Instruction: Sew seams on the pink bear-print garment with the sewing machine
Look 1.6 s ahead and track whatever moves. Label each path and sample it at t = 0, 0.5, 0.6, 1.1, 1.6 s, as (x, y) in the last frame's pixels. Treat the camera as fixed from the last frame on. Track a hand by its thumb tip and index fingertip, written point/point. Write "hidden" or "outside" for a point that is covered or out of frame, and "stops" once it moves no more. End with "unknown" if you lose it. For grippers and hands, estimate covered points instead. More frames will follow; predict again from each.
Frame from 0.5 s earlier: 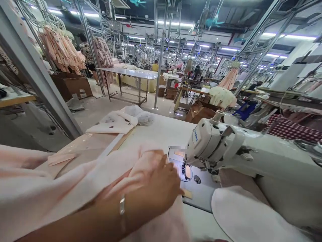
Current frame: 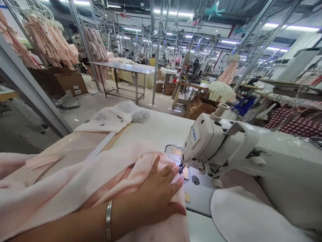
pink bear-print fleece garment: (111, 180) (117, 171) (115, 182) (116, 181) (115, 159)
left hand: (187, 213)/(184, 181) (182, 192)/(179, 189) (184, 214)/(185, 198) outside/(190, 233) (176, 198)/(179, 178)

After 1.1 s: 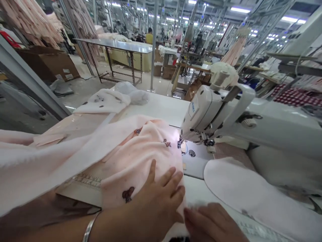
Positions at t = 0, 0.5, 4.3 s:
pink bear-print fleece garment: (121, 153) (118, 135) (98, 161)
left hand: (185, 210)/(186, 188) (174, 166)/(177, 151) (168, 167)/(173, 162)
right hand: (197, 222)/(185, 218) (186, 174)/(178, 173) (181, 199)/(172, 190)

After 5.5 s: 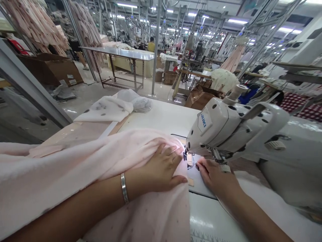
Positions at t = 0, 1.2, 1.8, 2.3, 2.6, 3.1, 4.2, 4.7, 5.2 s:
pink bear-print fleece garment: (113, 161) (124, 160) (127, 152) (119, 150) (116, 153) (114, 141) (128, 191) (121, 171) (123, 173)
left hand: (188, 180)/(185, 156) (180, 183)/(187, 178) (181, 166)/(183, 164) (180, 158)/(179, 160) (179, 154)/(182, 151) (183, 130)/(186, 127) (142, 186)/(151, 159) (182, 193)/(180, 192) (180, 189)/(181, 195)
right hand: (200, 162)/(199, 164) (191, 222)/(182, 215) (192, 201)/(183, 198) (188, 192)/(180, 186) (184, 212)/(179, 197) (200, 172)/(190, 163) (185, 229)/(175, 194) (202, 201)/(197, 193) (199, 196)/(200, 205)

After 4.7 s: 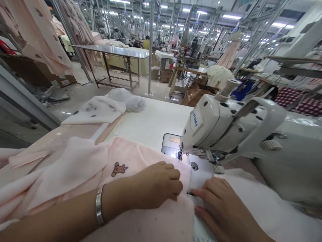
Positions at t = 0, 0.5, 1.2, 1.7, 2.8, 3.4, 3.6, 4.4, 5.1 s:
pink bear-print fleece garment: (111, 176) (112, 178) (113, 175) (109, 162) (116, 156) (106, 159) (100, 175) (115, 143) (113, 155)
left hand: (176, 195)/(174, 194) (173, 192)/(174, 198) (173, 182)/(184, 189) (168, 162)/(178, 163) (169, 158)/(178, 160) (164, 150)/(175, 149) (171, 177)/(176, 172) (175, 149)/(177, 134) (174, 162)/(177, 155)
right hand: (196, 203)/(191, 195) (194, 198)/(194, 207) (197, 199)/(196, 208) (192, 176)/(193, 183) (190, 176)/(191, 181) (191, 177)/(186, 172) (194, 198)/(180, 187) (191, 189)/(190, 168) (187, 176)/(181, 169)

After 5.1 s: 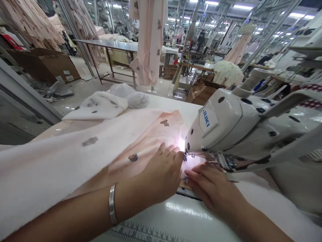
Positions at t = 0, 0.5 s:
left hand: (178, 163)/(182, 155) (180, 171)/(183, 149)
right hand: (192, 179)/(185, 171) (186, 183)/(187, 182)

